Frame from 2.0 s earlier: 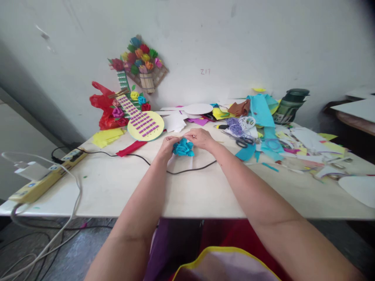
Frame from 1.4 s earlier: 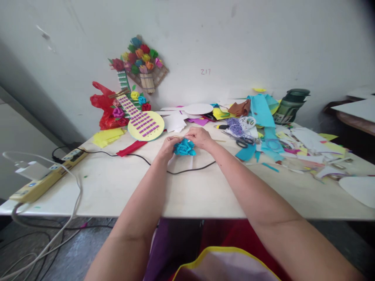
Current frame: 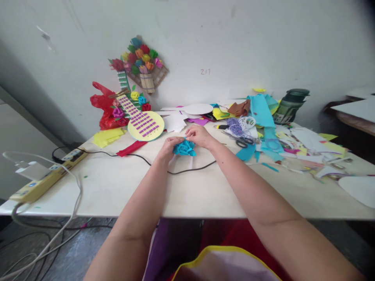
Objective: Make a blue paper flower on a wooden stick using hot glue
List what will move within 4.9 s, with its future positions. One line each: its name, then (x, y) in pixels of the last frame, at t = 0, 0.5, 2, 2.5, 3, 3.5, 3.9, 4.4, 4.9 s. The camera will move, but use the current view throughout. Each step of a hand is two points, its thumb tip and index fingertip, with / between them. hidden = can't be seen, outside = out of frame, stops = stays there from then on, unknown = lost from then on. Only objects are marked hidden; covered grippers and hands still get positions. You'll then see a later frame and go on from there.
right hand: (186, 139)/(185, 139) (186, 139)/(185, 140) (188, 138)/(186, 141) (188, 140)/(186, 140) (190, 139)/(186, 139) (190, 140)/(185, 140) (191, 141)/(185, 141) (190, 140)/(189, 141) (189, 140)/(194, 145)

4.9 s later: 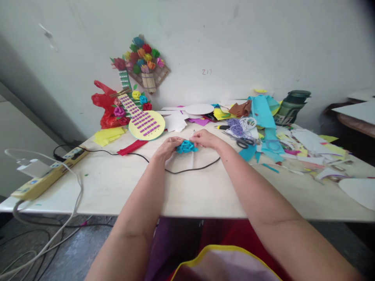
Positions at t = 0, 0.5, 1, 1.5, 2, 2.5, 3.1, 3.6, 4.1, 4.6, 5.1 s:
blue paper flower: (186, 147) (186, 147) (185, 146) (185, 146) (185, 147) (186, 145) (183, 144) (182, 142) (181, 141) (179, 140) (178, 139)
thin wooden stick: hidden hidden (207, 138) (207, 138) (203, 139) (202, 138) (207, 134) (223, 135) (224, 138) stops
white hot glue gun: hidden hidden hidden hidden hidden hidden (200, 141) (200, 141) (200, 141) (198, 140) (203, 127)
left hand: (184, 142)/(184, 143) (185, 143)/(185, 142) (182, 140)/(185, 141) (185, 138)/(182, 143) (184, 141)/(181, 143) (185, 139)/(182, 143) (182, 137)/(180, 142) (180, 136)/(178, 141) (179, 135)/(177, 139) (179, 134)/(177, 137) (178, 131)/(176, 137)
right hand: (190, 140)/(195, 145) (190, 142)/(190, 145) (191, 141)/(187, 141) (190, 140)/(186, 139) (191, 141)/(185, 140) (192, 140)/(186, 141) (195, 137)/(192, 136) (216, 130)/(214, 132) (213, 134)/(211, 133) (201, 144)/(202, 138) (198, 134)/(200, 132)

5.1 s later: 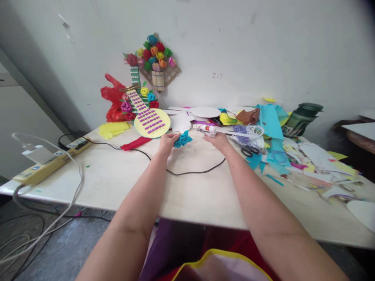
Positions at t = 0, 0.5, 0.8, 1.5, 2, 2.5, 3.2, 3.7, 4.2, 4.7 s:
white hot glue gun: (210, 130) (203, 134) (203, 134) (199, 135) (198, 135) (205, 131) (204, 141) (202, 145) hidden hidden
right hand: (203, 137)/(205, 135) (198, 142)/(200, 139) (199, 142)/(201, 139) (197, 142)/(200, 138) (197, 141)/(202, 139) (200, 138)/(201, 136) (204, 145)/(206, 141) (199, 136)/(195, 130) (195, 139)/(189, 135) (194, 141)/(190, 136)

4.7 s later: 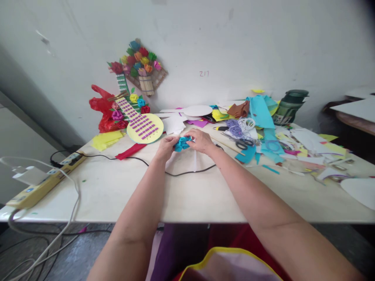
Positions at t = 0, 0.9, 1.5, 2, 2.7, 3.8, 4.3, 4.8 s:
left hand: (182, 137)/(180, 142) (185, 144)/(182, 137) (185, 144)/(182, 138) (185, 144)/(182, 138) (179, 138)/(176, 135) (181, 139)/(179, 140) stops
right hand: (188, 142)/(183, 137) (189, 142)/(184, 138) (188, 142)/(185, 137) (190, 142)/(186, 138) (188, 137)/(188, 139) (191, 138)/(193, 141) stops

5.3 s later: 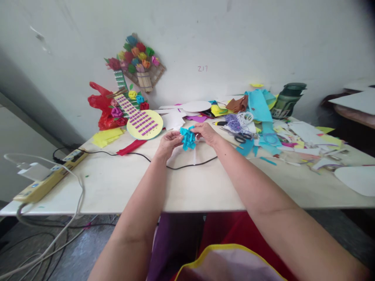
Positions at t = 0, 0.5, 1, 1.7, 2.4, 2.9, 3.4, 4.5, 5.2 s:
blue paper flower: (188, 138) (187, 140) (186, 138) (186, 136) (182, 133) (183, 136) (182, 139) (184, 143) (185, 144)
thin wooden stick: hidden hidden hidden hidden hidden (228, 136) (220, 129) (212, 131) (205, 134)
left hand: (183, 138)/(179, 135) (179, 138)/(178, 129) (181, 134)/(179, 135) (170, 128)/(178, 135) (182, 137)/(178, 132) (181, 138)/(179, 135) (181, 140)/(179, 136) (184, 144)/(183, 139) (185, 145)/(185, 140)

